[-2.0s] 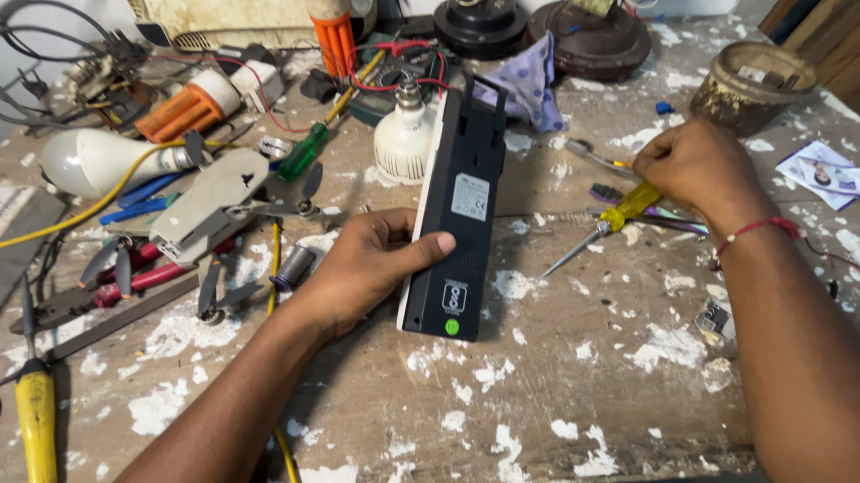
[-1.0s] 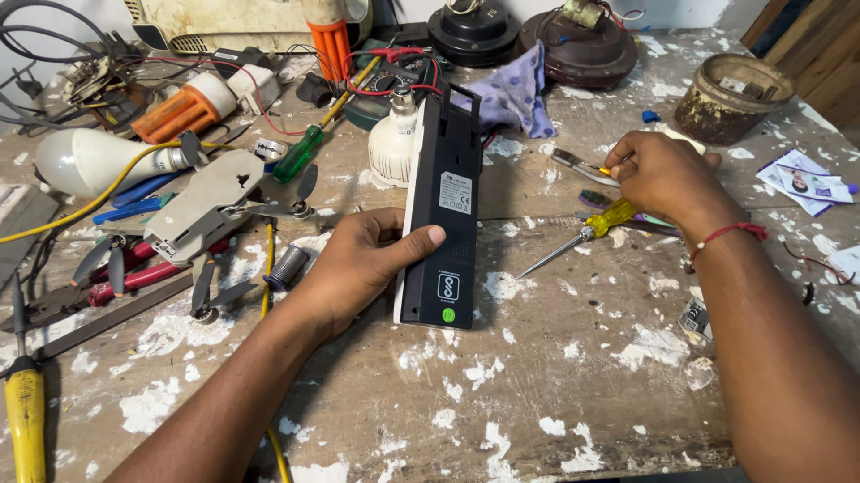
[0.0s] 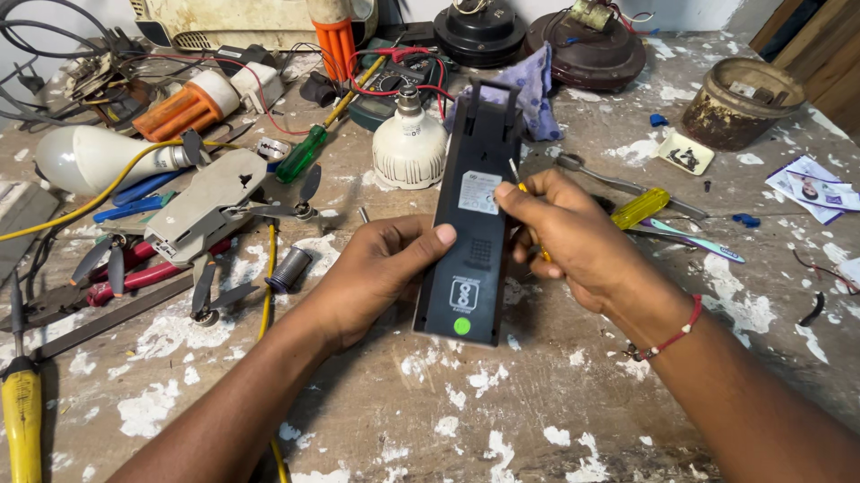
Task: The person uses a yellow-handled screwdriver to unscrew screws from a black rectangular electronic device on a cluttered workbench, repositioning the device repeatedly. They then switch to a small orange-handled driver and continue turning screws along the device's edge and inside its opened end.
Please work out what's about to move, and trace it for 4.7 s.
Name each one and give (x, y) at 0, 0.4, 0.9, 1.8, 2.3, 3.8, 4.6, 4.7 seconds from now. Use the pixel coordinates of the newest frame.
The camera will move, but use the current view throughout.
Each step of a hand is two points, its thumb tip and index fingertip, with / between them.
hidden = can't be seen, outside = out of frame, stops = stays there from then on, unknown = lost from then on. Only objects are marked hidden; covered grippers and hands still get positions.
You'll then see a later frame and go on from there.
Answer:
black and white rectangular LED lamp: (473, 217) (484, 207) (486, 203) (482, 204) (480, 199) (457, 246) (408, 234) (410, 232)
small orange precision screwdriver: (531, 208) (537, 197) (527, 188) (533, 169) (514, 199) (521, 220) (529, 203) (529, 207)
left hand: (447, 233)/(465, 236) (470, 325)/(464, 206) (457, 311)/(456, 211) (458, 309)/(454, 220) (450, 315)/(446, 217) (313, 249)/(329, 236) (458, 284)/(453, 213) (464, 289)/(457, 213)
right hand: (506, 189)/(513, 206) (510, 175)/(518, 194) (502, 186)/(517, 193) (540, 157)/(525, 170) (454, 216)/(534, 149) (491, 289)/(516, 207) (537, 233)/(511, 191) (542, 238)/(522, 196)

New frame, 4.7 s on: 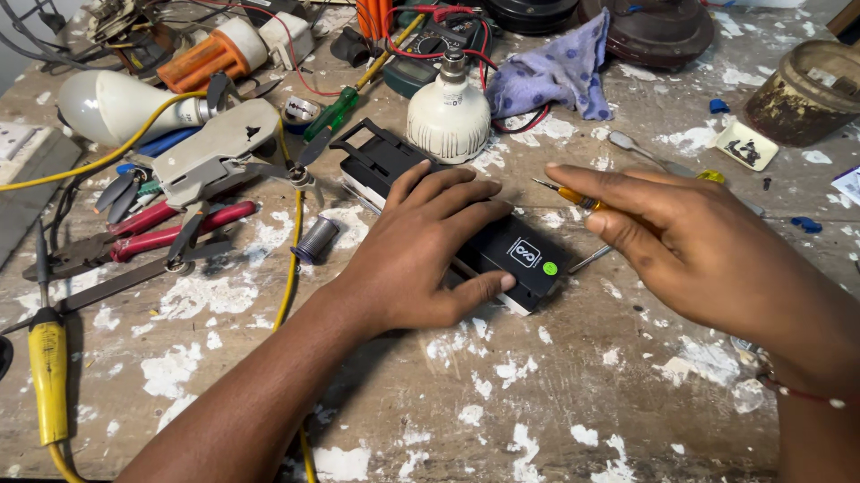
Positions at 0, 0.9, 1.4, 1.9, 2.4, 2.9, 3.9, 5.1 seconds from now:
black and white rectangular LED lamp: (449, 216) (429, 211) (426, 209) (426, 207) (424, 209) (422, 206) (419, 207) (415, 206)
small orange precision screwdriver: (579, 199) (605, 224) (604, 236) (592, 244) (582, 241) (585, 235) (576, 241) (565, 202)
left hand: (502, 283)/(500, 199) (511, 293)/(498, 183) (514, 285)/(495, 172) (513, 283)/(496, 173) (514, 284)/(494, 174) (509, 274)/(495, 174) (505, 274)/(495, 177) (503, 268)/(493, 183)
right hand: (590, 234)/(571, 186) (593, 251)/(587, 236) (591, 262)/(579, 250) (582, 270)/(568, 253) (567, 273)/(562, 252) (564, 267)/(563, 245) (557, 273)/(561, 254) (557, 218)/(535, 162)

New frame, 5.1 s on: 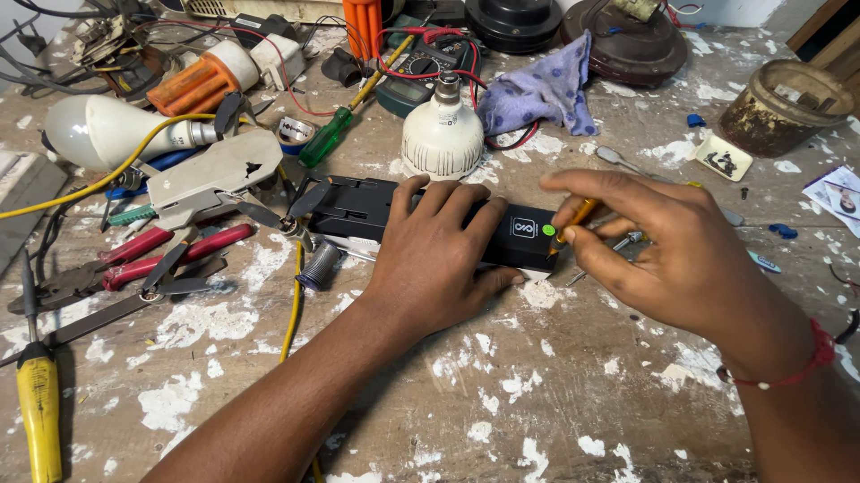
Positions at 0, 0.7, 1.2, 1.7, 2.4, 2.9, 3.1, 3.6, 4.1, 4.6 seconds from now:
black and white rectangular LED lamp: (425, 225) (432, 226) (435, 229) (441, 231) (445, 229) (455, 230) (455, 229) (454, 219) stops
small orange precision screwdriver: (575, 220) (578, 226) (581, 232) (592, 234) (594, 225) (605, 223) (605, 228) (605, 216) (597, 223) (600, 202)
left hand: (513, 284)/(501, 202) (515, 285)/(495, 199) (516, 284)/(496, 198) (526, 286)/(503, 200) (527, 283)/(503, 200) (530, 280)/(509, 202) (527, 281)/(510, 202) (523, 270)/(510, 187) stops
right hand: (568, 236)/(545, 183) (568, 231)/(548, 177) (570, 237)/(553, 196) (597, 230)/(560, 201) (585, 229)/(563, 181) (593, 232)/(601, 198) (596, 227)/(595, 201) (611, 218)/(604, 188) (604, 232)/(594, 204) (609, 201)/(599, 175)

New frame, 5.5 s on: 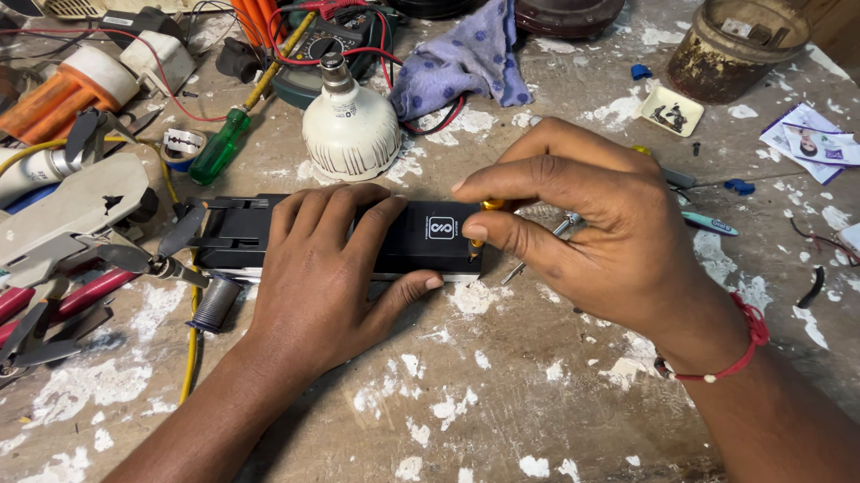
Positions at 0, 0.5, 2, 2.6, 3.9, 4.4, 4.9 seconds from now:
small orange precision screwdriver: (485, 219) (486, 219) (491, 206) (496, 214) (483, 224) (501, 237) (532, 231)
left hand: (438, 284)/(395, 199) (438, 284)/(394, 199) (436, 286)/(398, 204) (435, 284)/(399, 205) (427, 288)/(370, 190) (430, 287)/(368, 183) (427, 280)/(367, 181)
right hand: (464, 226)/(457, 187) (492, 221)/(472, 184) (482, 223)/(496, 178) (491, 219)/(509, 184) (482, 229)/(464, 191) (498, 265)/(492, 227) (556, 245)/(522, 229)

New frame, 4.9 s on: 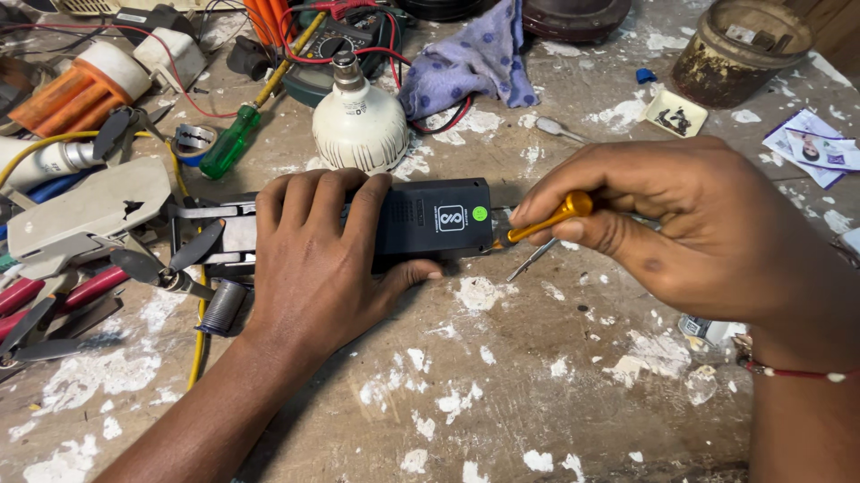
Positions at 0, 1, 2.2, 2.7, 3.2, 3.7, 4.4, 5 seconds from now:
small orange precision screwdriver: (542, 223) (517, 236) (502, 227) (485, 244) (495, 257) (506, 270) (513, 261) (509, 242)
right hand: (565, 236)/(532, 221) (552, 249)/(504, 229) (510, 247)/(496, 221) (503, 255)/(464, 218) (490, 283)/(464, 251) (498, 296)/(471, 269) (512, 279)/(477, 254) (518, 259)/(504, 232)

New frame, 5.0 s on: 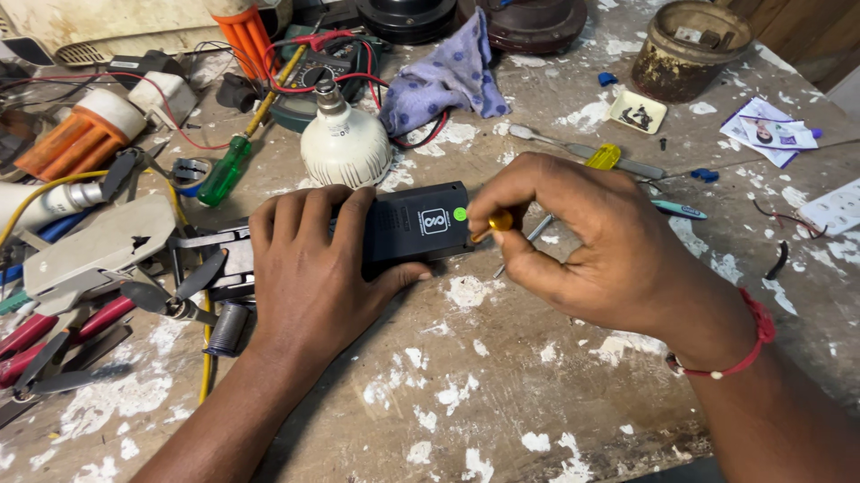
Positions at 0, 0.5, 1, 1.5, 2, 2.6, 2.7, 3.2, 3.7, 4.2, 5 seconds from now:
black and white rectangular LED lamp: (335, 236) (338, 238) (336, 239) (333, 239) (333, 238) (335, 243) (336, 244) (344, 249) (350, 265) (355, 271) (345, 264)
small orange precision screwdriver: (490, 227) (485, 231) (479, 235) (484, 231) (476, 236) (571, 156) (591, 182) (519, 214) (524, 211) (526, 220) hidden
left hand: (425, 279)/(361, 189) (430, 279)/(367, 191) (427, 280)/(366, 192) (428, 281)/(366, 192) (427, 282)/(365, 192) (427, 265)/(358, 186) (428, 270)/(361, 190) (424, 294)/(381, 207) (417, 291)/(387, 219) (398, 286)/(393, 250) (396, 290)/(388, 267)
right hand: (500, 242)/(485, 218) (469, 255)/(471, 231) (475, 261)/(465, 215) (479, 258)/(466, 215) (483, 244)/(455, 217) (588, 122)/(575, 54) (584, 132)/(546, 94) (470, 251)/(458, 202) (482, 258)/(468, 205) (512, 278)/(484, 221) (528, 203)/(481, 163)

